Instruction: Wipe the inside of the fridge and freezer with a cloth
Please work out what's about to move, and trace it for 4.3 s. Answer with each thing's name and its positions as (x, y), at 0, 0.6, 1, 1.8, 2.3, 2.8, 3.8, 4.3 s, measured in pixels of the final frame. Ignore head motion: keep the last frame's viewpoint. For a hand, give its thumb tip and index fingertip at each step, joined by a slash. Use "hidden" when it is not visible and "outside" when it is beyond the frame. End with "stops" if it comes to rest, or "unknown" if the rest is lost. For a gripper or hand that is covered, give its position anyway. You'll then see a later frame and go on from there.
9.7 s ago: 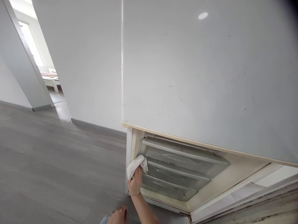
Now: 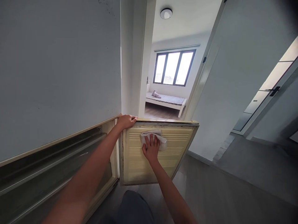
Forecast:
white cloth: (154, 139) (185, 139) (156, 145) (152, 148) (179, 147) (167, 148) (155, 155) (178, 152)
right hand: (145, 144)/(145, 137) (176, 141)/(184, 135) (147, 148)/(151, 140) (145, 154)/(144, 146) (169, 150)/(177, 144) (157, 152)/(162, 145) (149, 161)/(148, 155) (170, 155)/(177, 149)

